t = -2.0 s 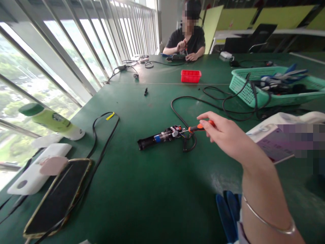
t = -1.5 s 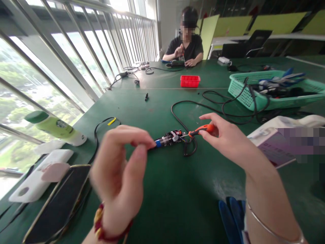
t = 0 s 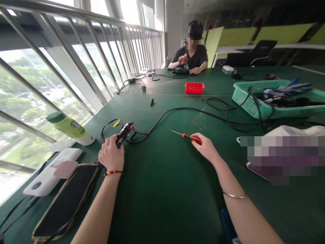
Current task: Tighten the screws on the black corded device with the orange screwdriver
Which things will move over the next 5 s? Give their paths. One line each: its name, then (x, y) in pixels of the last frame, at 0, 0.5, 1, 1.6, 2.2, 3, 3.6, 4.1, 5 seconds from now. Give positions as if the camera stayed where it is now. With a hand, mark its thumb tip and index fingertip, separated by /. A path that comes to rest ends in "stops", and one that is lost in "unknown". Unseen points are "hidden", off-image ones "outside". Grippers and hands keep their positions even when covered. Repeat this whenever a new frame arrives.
orange and black screwdriver: (188, 137) (188, 136) (192, 131) (197, 127) (195, 128) (185, 128) (183, 130) stops
black corded device: (120, 139) (120, 139) (147, 143) (178, 137) (178, 137) (171, 138) stops
left hand: (121, 143)/(118, 136) (120, 143)/(119, 136) (144, 146)/(146, 139) (159, 138)/(158, 130) (153, 145)/(156, 144) (165, 148)/(168, 148) (175, 145)/(178, 144) (174, 146)/(179, 142) (170, 154)/(176, 152)
right hand: (193, 142)/(190, 138) (192, 141)/(190, 138) (194, 135)/(193, 134) (198, 131)/(197, 129) (197, 132)/(196, 132) (187, 136)/(186, 133) (185, 136)/(184, 134) stops

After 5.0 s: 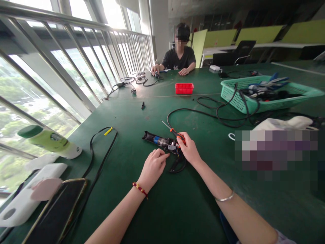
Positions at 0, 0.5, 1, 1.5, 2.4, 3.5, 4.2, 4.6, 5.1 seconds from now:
orange and black screwdriver: (175, 132) (174, 133) (174, 133) (174, 134) (174, 134) (173, 139) (174, 135) (174, 134) (185, 132)
left hand: (165, 159)/(171, 155) (165, 159)/(171, 156) (167, 159)/(171, 157) (164, 160)/(171, 155) (168, 158)/(171, 157) (171, 158)/(172, 160) (176, 151)/(178, 151) (174, 150)/(176, 150) (172, 151)/(171, 147)
right hand: (178, 138)/(177, 136) (178, 138)/(177, 137) (179, 138)/(177, 137) (179, 138)/(177, 138) (178, 138)/(177, 138) (178, 139)/(177, 138) (178, 139)/(177, 138) (178, 138)/(177, 137) (185, 135)/(186, 131)

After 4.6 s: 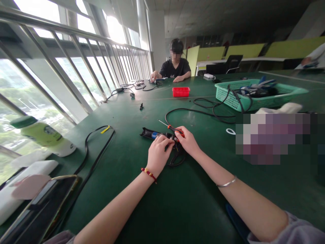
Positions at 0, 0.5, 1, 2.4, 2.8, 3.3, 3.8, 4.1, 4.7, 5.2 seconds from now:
orange and black screwdriver: (172, 129) (182, 122) (184, 126) (184, 127) (181, 126) (177, 130) (178, 133) stops
left hand: (173, 143)/(174, 144) (170, 145)/(169, 140) stops
right hand: (176, 132)/(175, 132) (183, 125)/(183, 122) (189, 115)/(191, 121) (189, 115)/(189, 120) (182, 119)/(183, 114) (171, 124)/(174, 128) (170, 126)/(181, 140) (175, 133)/(172, 118) (175, 135)/(174, 115) (173, 137)/(174, 127)

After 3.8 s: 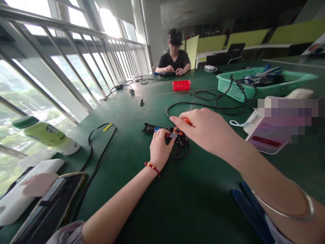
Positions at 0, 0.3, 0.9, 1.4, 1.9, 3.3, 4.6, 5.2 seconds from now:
right hand: (173, 119)/(184, 133) (177, 126)/(174, 111) (178, 128)/(176, 107) (176, 131)/(177, 120) (175, 128)/(175, 119) (176, 124)/(177, 120) (172, 125)/(175, 115) (175, 115)/(179, 119)

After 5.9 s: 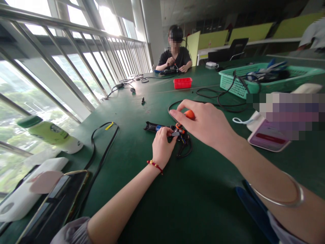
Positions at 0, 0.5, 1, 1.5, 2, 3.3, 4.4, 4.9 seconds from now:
orange and black screwdriver: (182, 121) (182, 124) (180, 123) (178, 120) (189, 132) (194, 147) (199, 145) (199, 141)
right hand: (174, 115)/(179, 114) (174, 119)/(178, 117) (175, 123)/(176, 113) (174, 123)/(175, 111) (189, 139)/(188, 127) (194, 152)/(191, 149) (200, 147)/(199, 143) (201, 144)/(202, 136)

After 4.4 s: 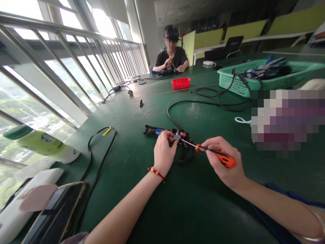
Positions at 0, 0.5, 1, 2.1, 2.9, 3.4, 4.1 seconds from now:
orange and black screwdriver: (204, 150) (203, 145) (203, 147) (204, 149) (209, 144) stops
left hand: (175, 141)/(173, 138) (179, 143)/(178, 139) (178, 143)/(179, 140) (165, 140)/(164, 128) (170, 141)/(167, 132) unknown
right hand: (205, 153)/(204, 148) (205, 149)/(206, 140) (204, 150)/(204, 144) (203, 151)/(207, 139) (206, 145)/(216, 130) (208, 142)/(217, 130) (205, 142)/(209, 138)

